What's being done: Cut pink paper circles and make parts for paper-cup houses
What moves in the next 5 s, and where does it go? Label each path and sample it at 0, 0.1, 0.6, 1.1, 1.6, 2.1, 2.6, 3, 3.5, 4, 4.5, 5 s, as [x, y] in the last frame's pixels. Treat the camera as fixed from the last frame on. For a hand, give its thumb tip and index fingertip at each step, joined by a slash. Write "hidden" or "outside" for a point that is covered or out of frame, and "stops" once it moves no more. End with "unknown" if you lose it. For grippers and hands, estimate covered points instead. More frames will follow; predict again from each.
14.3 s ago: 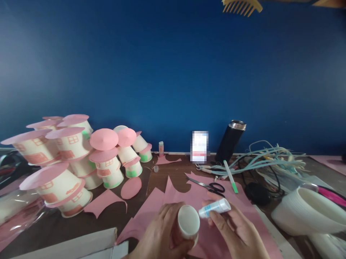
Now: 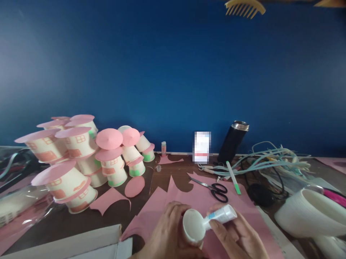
white paper cup with house drawing: [193, 227] [193, 227] [193, 226] [191, 225] [191, 219] [191, 218] stops
white and blue glue tube: hidden [219, 216] [223, 211] [219, 217] [221, 213] [216, 208] [216, 206] [216, 207] [216, 204] [216, 212] [214, 210] [216, 209]
left hand: outside/[192, 213] outside/[193, 216] [188, 245]/[190, 210] [197, 255]/[191, 209] [189, 236]/[188, 205] [192, 238]/[191, 207] [186, 230]/[187, 203] [187, 230]/[188, 203] [186, 229]/[187, 199] [190, 231]/[190, 205] [187, 231]/[188, 206] [187, 231]/[189, 207]

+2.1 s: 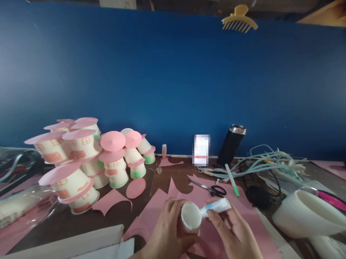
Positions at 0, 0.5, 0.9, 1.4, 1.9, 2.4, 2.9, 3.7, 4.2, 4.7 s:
white and blue glue tube: [215, 208] [215, 206] [215, 207] [215, 204] [215, 212] [213, 210] [215, 209] [214, 211] [214, 214] [214, 219]
left hand: [192, 238]/[191, 208] [187, 230]/[187, 204] [188, 230]/[188, 204] [187, 229]/[187, 200] [190, 232]/[190, 206] [187, 231]/[188, 207] [187, 231]/[189, 208] [188, 233]/[189, 207] stops
right hand: [209, 210]/[207, 204] [210, 208]/[206, 202] [210, 210]/[208, 202] [211, 207]/[211, 191] [209, 217]/[206, 204] [209, 214]/[207, 202] [209, 215]/[208, 200] [209, 215]/[206, 199] [210, 218]/[208, 206] [212, 222]/[209, 214]

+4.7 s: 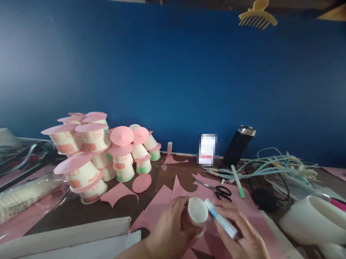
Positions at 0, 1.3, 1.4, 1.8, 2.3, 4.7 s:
white and blue glue tube: [221, 219] [221, 214] [221, 214] [223, 213] [220, 215] [233, 232]
right hand: [218, 221]/[216, 213] [221, 219]/[216, 212] [222, 217]/[217, 209] [222, 216]/[219, 205] [220, 219]/[213, 208] [227, 226]/[227, 228]

